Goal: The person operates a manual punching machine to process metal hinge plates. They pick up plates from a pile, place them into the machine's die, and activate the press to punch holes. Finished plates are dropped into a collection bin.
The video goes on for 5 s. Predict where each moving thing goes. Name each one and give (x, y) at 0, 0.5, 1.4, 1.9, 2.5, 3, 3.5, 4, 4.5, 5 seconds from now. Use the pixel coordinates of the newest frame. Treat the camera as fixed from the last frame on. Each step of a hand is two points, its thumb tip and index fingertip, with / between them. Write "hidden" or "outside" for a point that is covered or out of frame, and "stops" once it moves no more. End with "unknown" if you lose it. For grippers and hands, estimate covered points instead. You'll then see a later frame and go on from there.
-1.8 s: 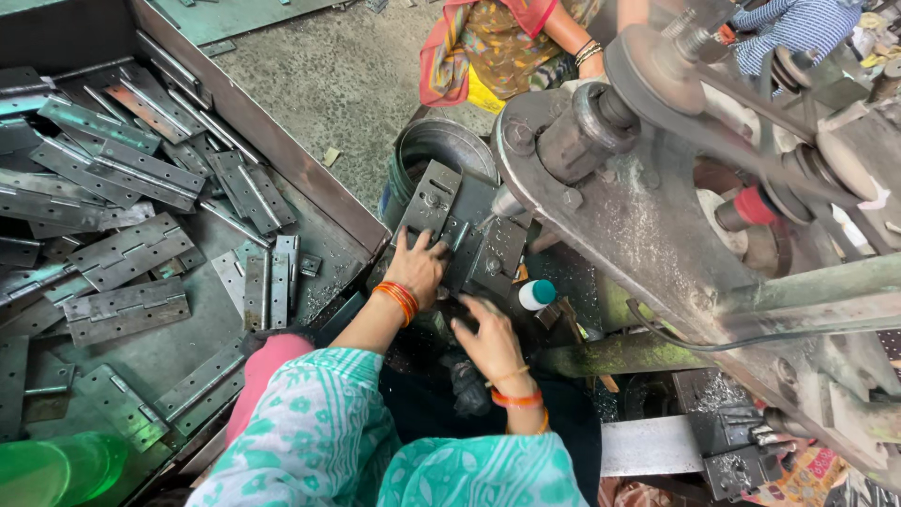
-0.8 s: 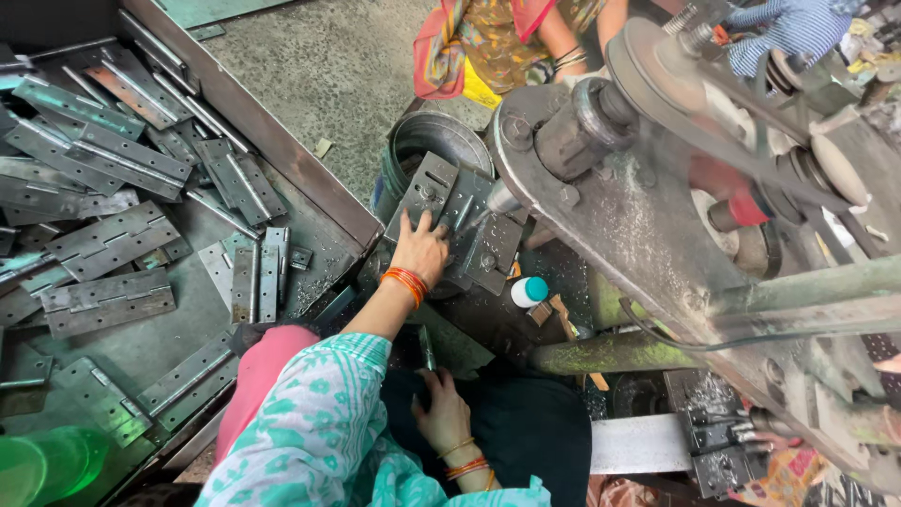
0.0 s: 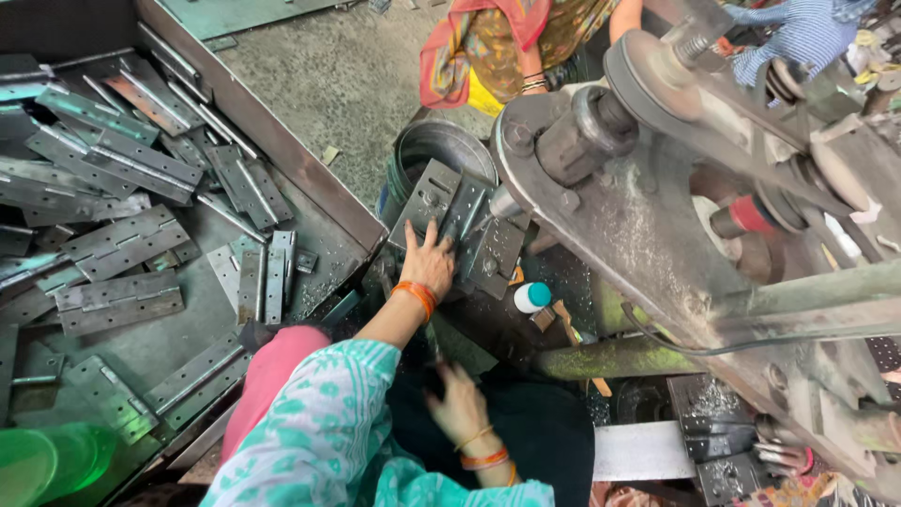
tarnished steel hinge: (258, 284) (258, 284) (236, 267) (424, 227) (465, 217) (468, 209) (468, 208) (467, 213) (471, 208) (470, 206)
left hand: (450, 262)/(447, 252) (456, 246)/(453, 233) (247, 281)/(216, 259) (413, 239)/(409, 197) (426, 288)/(433, 267) (435, 275)/(435, 261) (439, 259)/(439, 247) (447, 248)/(445, 243) (452, 252)/(449, 238) (452, 243)/(449, 229)
right hand: (426, 386)/(435, 356) (416, 403)/(423, 374) (428, 367)/(432, 348) (427, 375)/(432, 352) (429, 378)/(434, 355) (412, 408)/(421, 374) (408, 409)/(416, 375) (422, 396)/(432, 365) (431, 383)/(439, 356) (425, 393)/(431, 365)

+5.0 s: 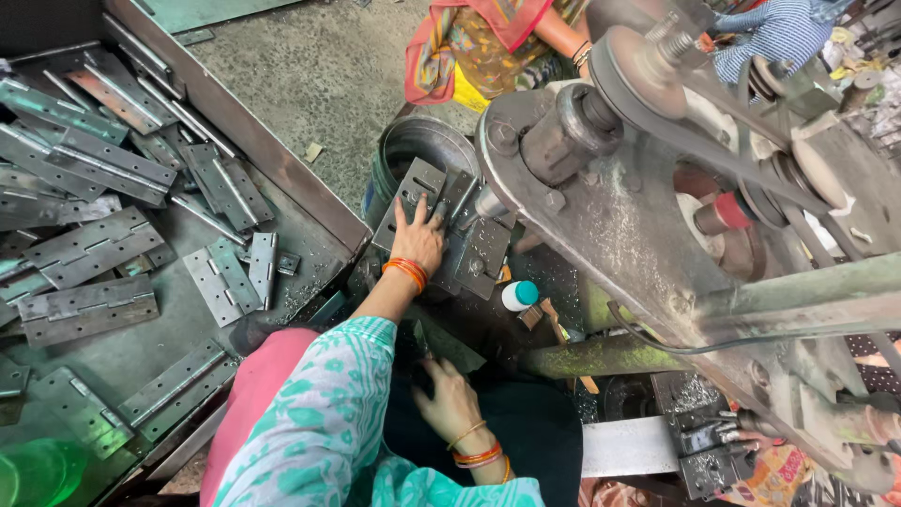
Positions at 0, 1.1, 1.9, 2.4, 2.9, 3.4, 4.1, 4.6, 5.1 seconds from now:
tarnished steel hinge: (460, 203) (440, 252) (463, 267) (445, 251) (449, 235) (452, 220) (455, 212) (461, 203) (462, 197)
bent metal lever with black grip: (421, 342) (423, 342) (436, 359) (436, 359) (424, 349) (426, 335) (420, 343) (429, 333) (427, 343)
left hand: (442, 240)/(439, 226) (416, 294)/(411, 290) (426, 261)/(436, 245) (435, 281)/(428, 257) (424, 278)/(429, 256) (431, 262)/(429, 249) (438, 246)/(435, 242) (442, 251)/(439, 240) (444, 244)/(442, 232)
right hand: (417, 393)/(423, 365) (417, 378)/(422, 355) (484, 292)/(492, 282) (444, 307)/(445, 287) (412, 402)/(419, 366) (424, 380)/(433, 349) (417, 388)/(427, 356) (430, 374)/(436, 346) (425, 387)/(430, 356)

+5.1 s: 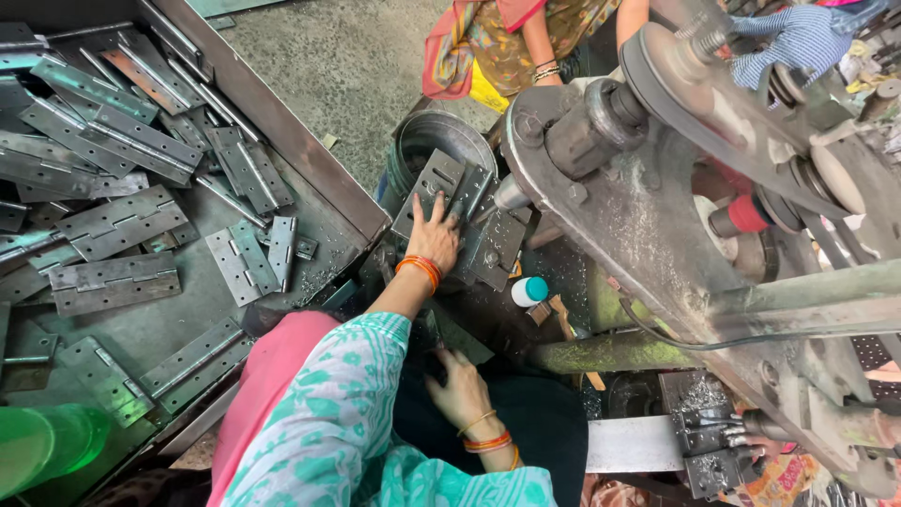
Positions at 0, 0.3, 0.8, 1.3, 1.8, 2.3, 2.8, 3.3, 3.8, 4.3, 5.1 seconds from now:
long grey steel hinge: (198, 365) (198, 365) (198, 365) (198, 365) (214, 366) (234, 322) (459, 258) (493, 249) (477, 244) (469, 243) (465, 224)
bent metal lever with black grip: (434, 335) (430, 340) (415, 333) (422, 314) (430, 321) (442, 325) (437, 319) (437, 321) (428, 345) (423, 324) (416, 331)
left hand: (454, 240)/(452, 228) (453, 241)/(451, 229) (391, 241)/(392, 209) (204, 357)/(192, 331) (199, 361)/(168, 313) (186, 317)/(145, 282) (394, 245)/(383, 217) (424, 283)/(429, 255) (420, 276)/(426, 259) (416, 277)/(424, 255) (419, 259)/(422, 242)
right hand: (430, 378)/(435, 348) (424, 391)/(430, 359) (419, 373)/(424, 347) (426, 347)/(430, 328) (427, 357)/(431, 338) (426, 364)/(431, 344) (423, 364)/(427, 341) (420, 364)/(429, 339) (411, 394)/(418, 359) (415, 364)/(424, 340) (406, 380)/(413, 349)

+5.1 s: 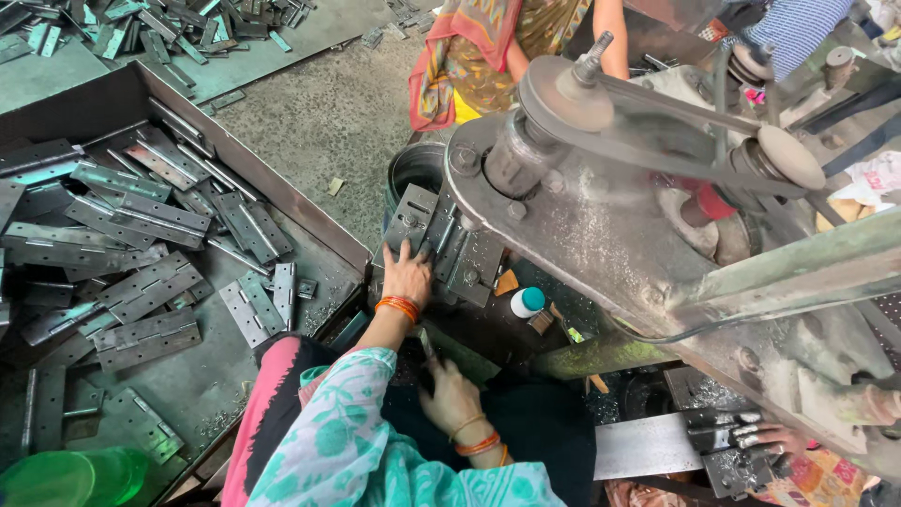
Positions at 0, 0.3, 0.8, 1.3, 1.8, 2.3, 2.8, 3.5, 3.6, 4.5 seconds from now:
long grey steel hinge: (445, 237) (448, 235) (453, 234) (450, 226) (451, 224) (438, 273) (451, 297) (437, 262) (438, 266) (448, 240)
bent metal lever with black grip: (425, 345) (427, 356) (424, 371) (425, 355) (425, 344) (434, 343) (439, 357) (439, 357) (439, 357) (428, 342)
left hand: (425, 275)/(427, 258) (425, 274)/(428, 262) (437, 271)/(439, 260) (433, 259)/(436, 245) (435, 257)/(432, 249) (415, 312)/(418, 295) (416, 300)/(415, 282) (433, 314)/(428, 284) (432, 306)/(429, 277) (427, 275)/(429, 265)
right hand: (421, 393)/(427, 363) (418, 406)/(424, 374) (413, 422)/(420, 390) (416, 403)/(420, 376) (422, 390)/(426, 367) (427, 384)/(434, 361) (463, 323)/(474, 303) (443, 317)/(442, 291) (438, 333)/(440, 308) (425, 388)/(431, 357)

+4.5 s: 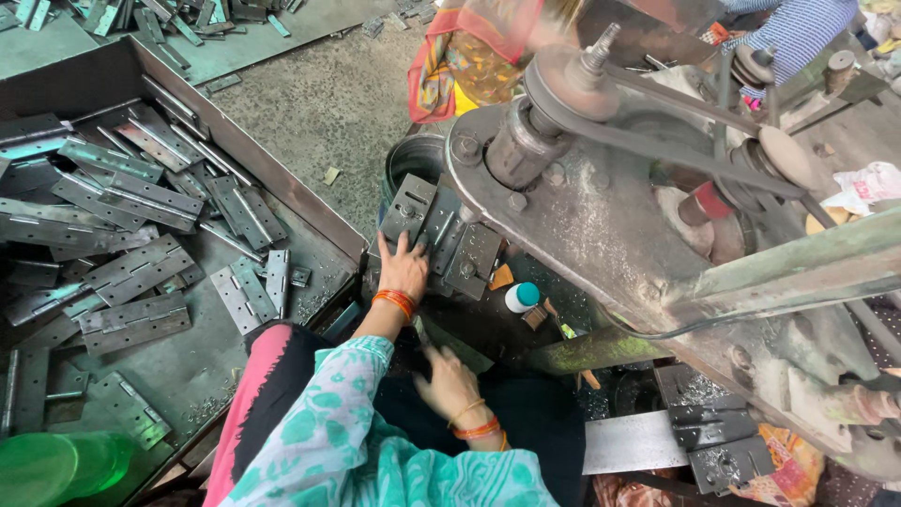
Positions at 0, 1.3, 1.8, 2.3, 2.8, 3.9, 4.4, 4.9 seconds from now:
long grey steel hinge: (442, 232) (444, 214) (444, 211) hidden hidden hidden hidden hidden
shiny silver-teal hinge: (244, 294) (244, 294) (244, 294) (244, 294) (249, 288) (442, 231) stops
bent metal lever with black grip: (421, 334) (416, 336) (416, 346) (409, 329) (414, 332) (421, 333) (419, 355) (422, 346)
left hand: (421, 267)/(423, 257) (429, 251)/(429, 239) (417, 249)/(419, 237) (260, 310)/(225, 297) (258, 302)/(221, 300) (419, 288)/(434, 265) (420, 284)/(420, 275) (428, 262)/(425, 260)
right hand: (417, 380)/(424, 349) (414, 379)/(422, 350) (412, 389)/(420, 358) (410, 369)/(416, 347) (413, 372)/(417, 351) (416, 376)/(425, 349) (408, 403)/(414, 372) (411, 394)/(415, 369)

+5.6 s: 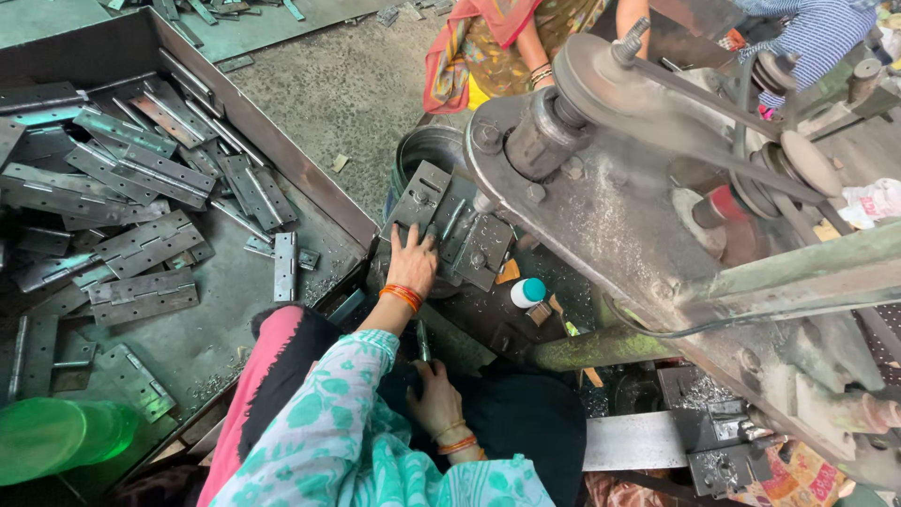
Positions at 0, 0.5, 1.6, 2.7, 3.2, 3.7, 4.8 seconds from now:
shiny silver-teal hinge: (453, 221) (460, 216) (450, 214) (441, 252) (442, 290) (444, 270) (453, 228)
left hand: (431, 261)/(429, 255) (438, 254)/(438, 249) (430, 263)/(427, 257) (417, 295)/(418, 281) (422, 299)/(423, 281) (408, 258)/(412, 233) (432, 264)/(431, 254)
right hand: (408, 393)/(415, 365) (405, 399)/(410, 370) (415, 369)/(422, 346) (417, 363)/(426, 345) (453, 321)/(469, 297) (466, 300)/(471, 285) (422, 370)/(431, 343)

